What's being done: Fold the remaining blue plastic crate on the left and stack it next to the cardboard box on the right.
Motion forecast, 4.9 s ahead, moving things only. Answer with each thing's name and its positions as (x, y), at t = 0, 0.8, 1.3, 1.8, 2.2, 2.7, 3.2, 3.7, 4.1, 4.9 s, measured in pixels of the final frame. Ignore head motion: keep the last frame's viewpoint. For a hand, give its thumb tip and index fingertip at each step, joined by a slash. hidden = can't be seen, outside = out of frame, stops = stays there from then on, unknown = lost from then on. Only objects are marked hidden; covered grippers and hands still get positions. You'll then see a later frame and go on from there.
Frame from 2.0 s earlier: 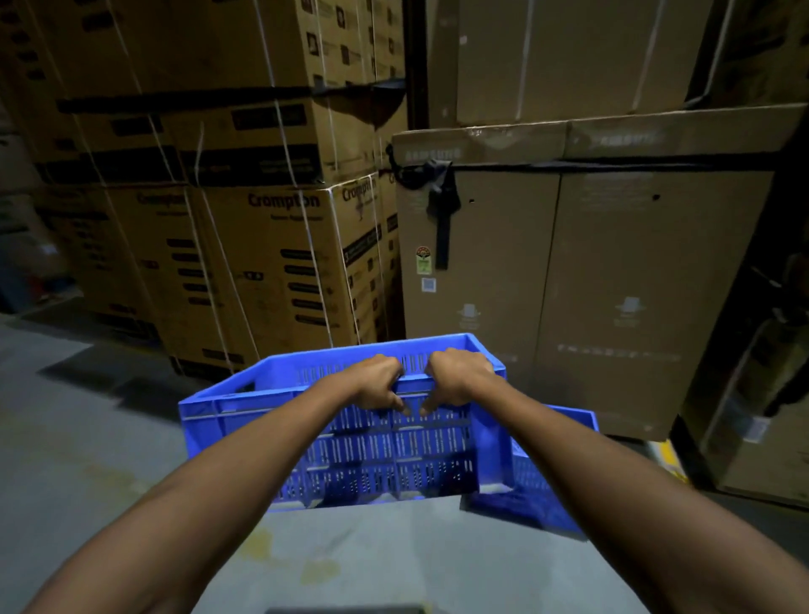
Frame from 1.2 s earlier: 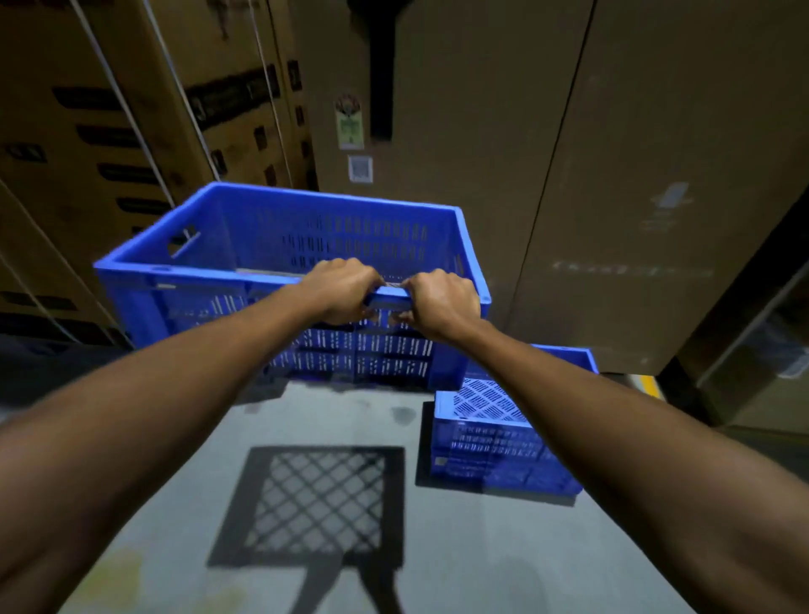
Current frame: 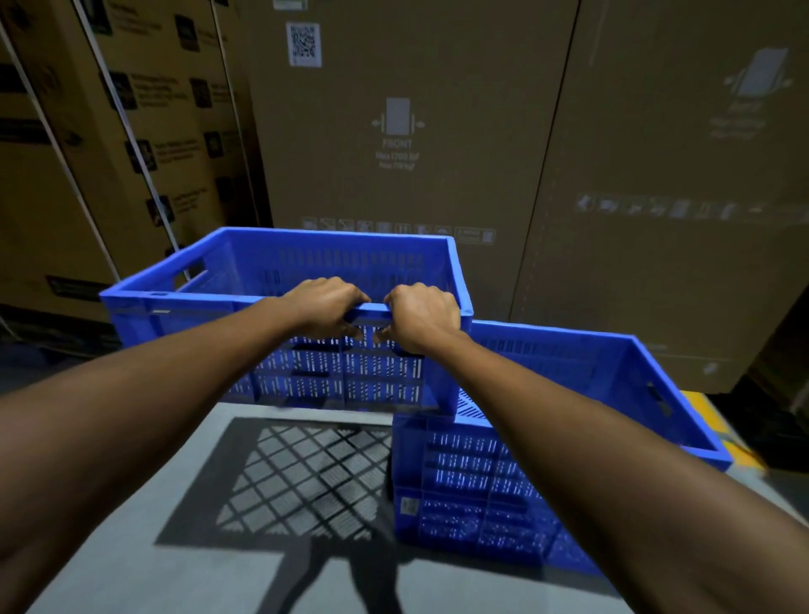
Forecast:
blue plastic crate: (293, 317) (346, 316) (415, 327) (469, 330) (520, 337) (547, 339) (551, 337) (558, 330) stops
left hand: (363, 333)/(365, 318) (419, 340)/(420, 323) (491, 345)/(485, 329) (522, 316)/(464, 325) (593, 325)/(521, 338) (629, 329)/(550, 341) (631, 324)/(560, 334) (620, 310)/(589, 280) (628, 131)/(590, 108) unknown
right hand: (373, 331)/(391, 316) (428, 341)/(452, 323) (501, 350)/(526, 332) (558, 356)/(581, 340) (615, 366)/(647, 349) (653, 315)/(682, 356) (672, 308)/(671, 334) (648, 318)/(646, 313) (639, 143)/(666, 125) unknown

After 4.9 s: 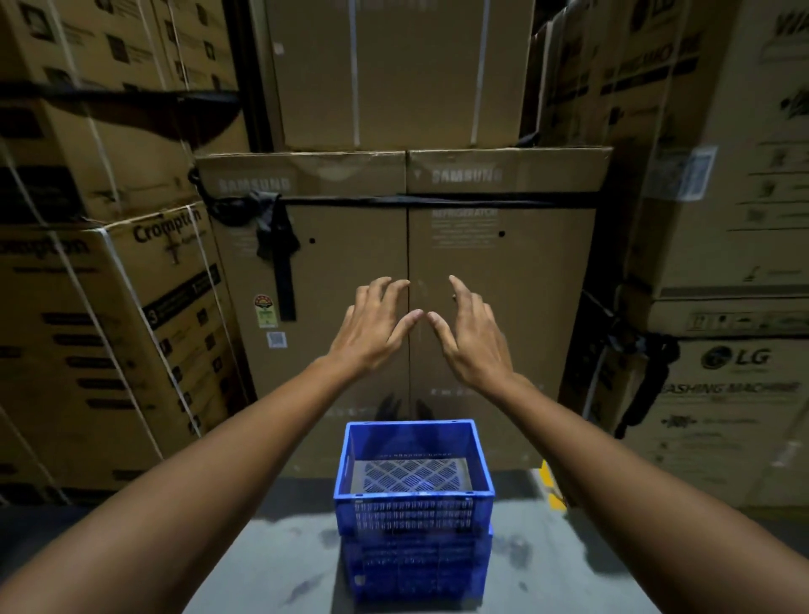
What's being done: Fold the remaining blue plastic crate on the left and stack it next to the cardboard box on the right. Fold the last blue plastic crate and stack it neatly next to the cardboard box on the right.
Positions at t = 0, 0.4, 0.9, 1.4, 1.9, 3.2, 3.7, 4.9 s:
left hand: (417, 310)/(404, 281) (406, 378)/(384, 317) unknown
right hand: (431, 312)/(453, 275) (427, 382)/(464, 310) outside/(479, 598) unknown

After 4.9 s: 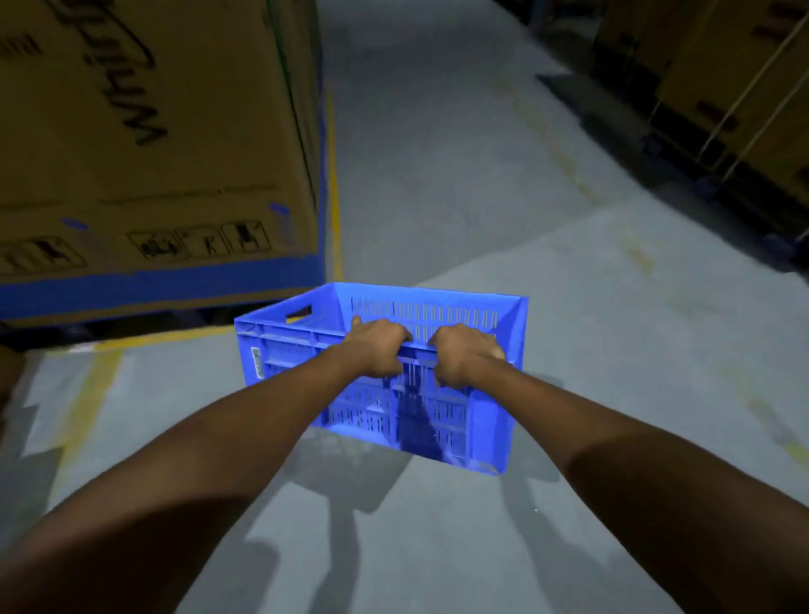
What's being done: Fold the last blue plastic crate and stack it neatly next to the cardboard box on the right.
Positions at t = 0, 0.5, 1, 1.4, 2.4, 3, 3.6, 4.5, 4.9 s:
blue plastic crate: (386, 373) (517, 216) outside outside outside outside outside outside outside
left hand: (397, 368)/(406, 344) (533, 200)/(556, 163) outside outside outside outside outside outside outside
right hand: (440, 373)/(436, 353) (707, 214)/(690, 134) outside outside outside outside outside outside outside

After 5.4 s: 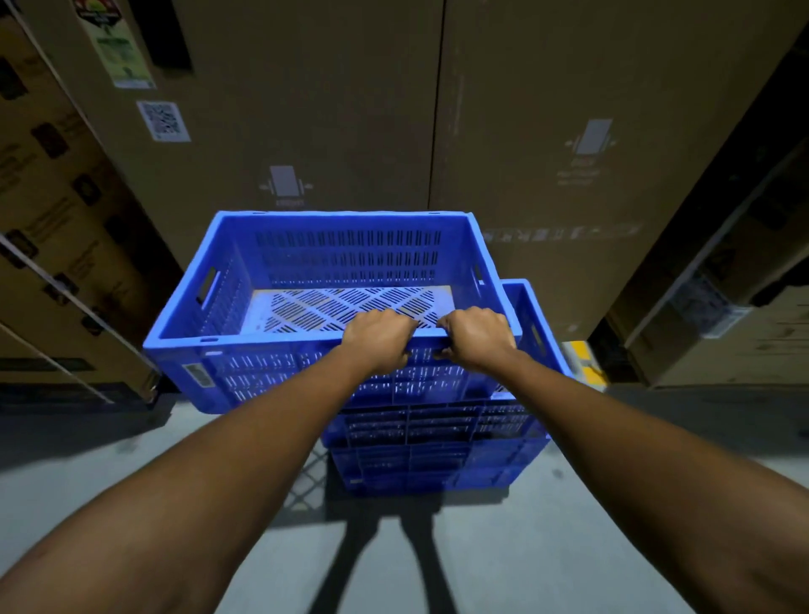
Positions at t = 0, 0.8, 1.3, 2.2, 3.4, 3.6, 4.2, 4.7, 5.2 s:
blue plastic crate: (339, 310) (453, 308) (453, 306) (444, 299) (442, 300) (453, 304) (447, 309) stops
left hand: (404, 346)/(401, 337) (514, 341)/(514, 331) (536, 345)/(519, 331) (449, 314)/(421, 337) (331, 297)/(320, 275) (390, 306)/(384, 294) (601, 296)/(571, 297) (591, 290)/(569, 277) (572, 291)/(552, 286)
right hand: (432, 350)/(449, 338) (537, 347)/(553, 331) (535, 350)/(544, 326) (483, 349)/(496, 335) (321, 363)/(340, 345) (393, 369)/(399, 350) (589, 316)/(579, 317) (574, 302)/(580, 269) (562, 302)/(561, 288)

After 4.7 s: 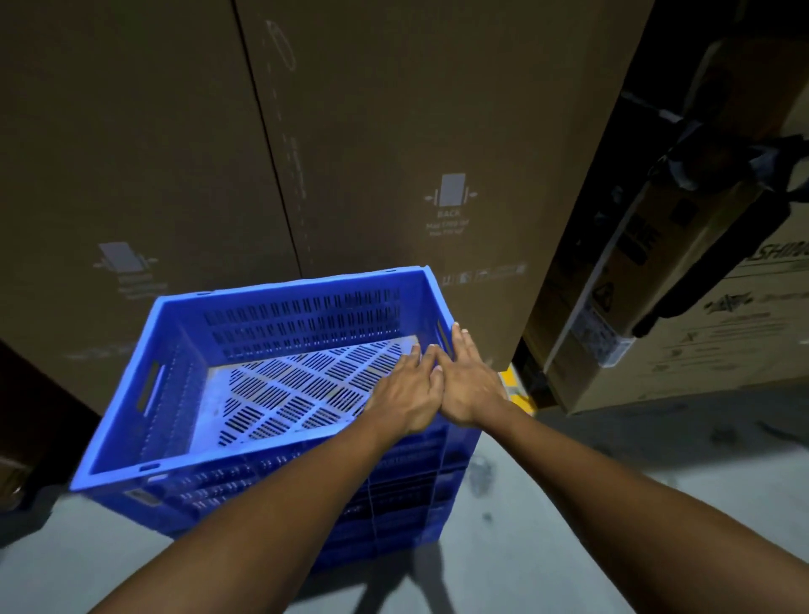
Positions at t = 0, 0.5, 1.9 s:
blue plastic crate: (288, 395) (291, 393) (268, 415)
left hand: (440, 365)/(429, 344) (421, 368)/(411, 357) (208, 430)/(193, 372)
right hand: (429, 376)/(438, 335) (415, 377)/(423, 356) (229, 432)/(274, 367)

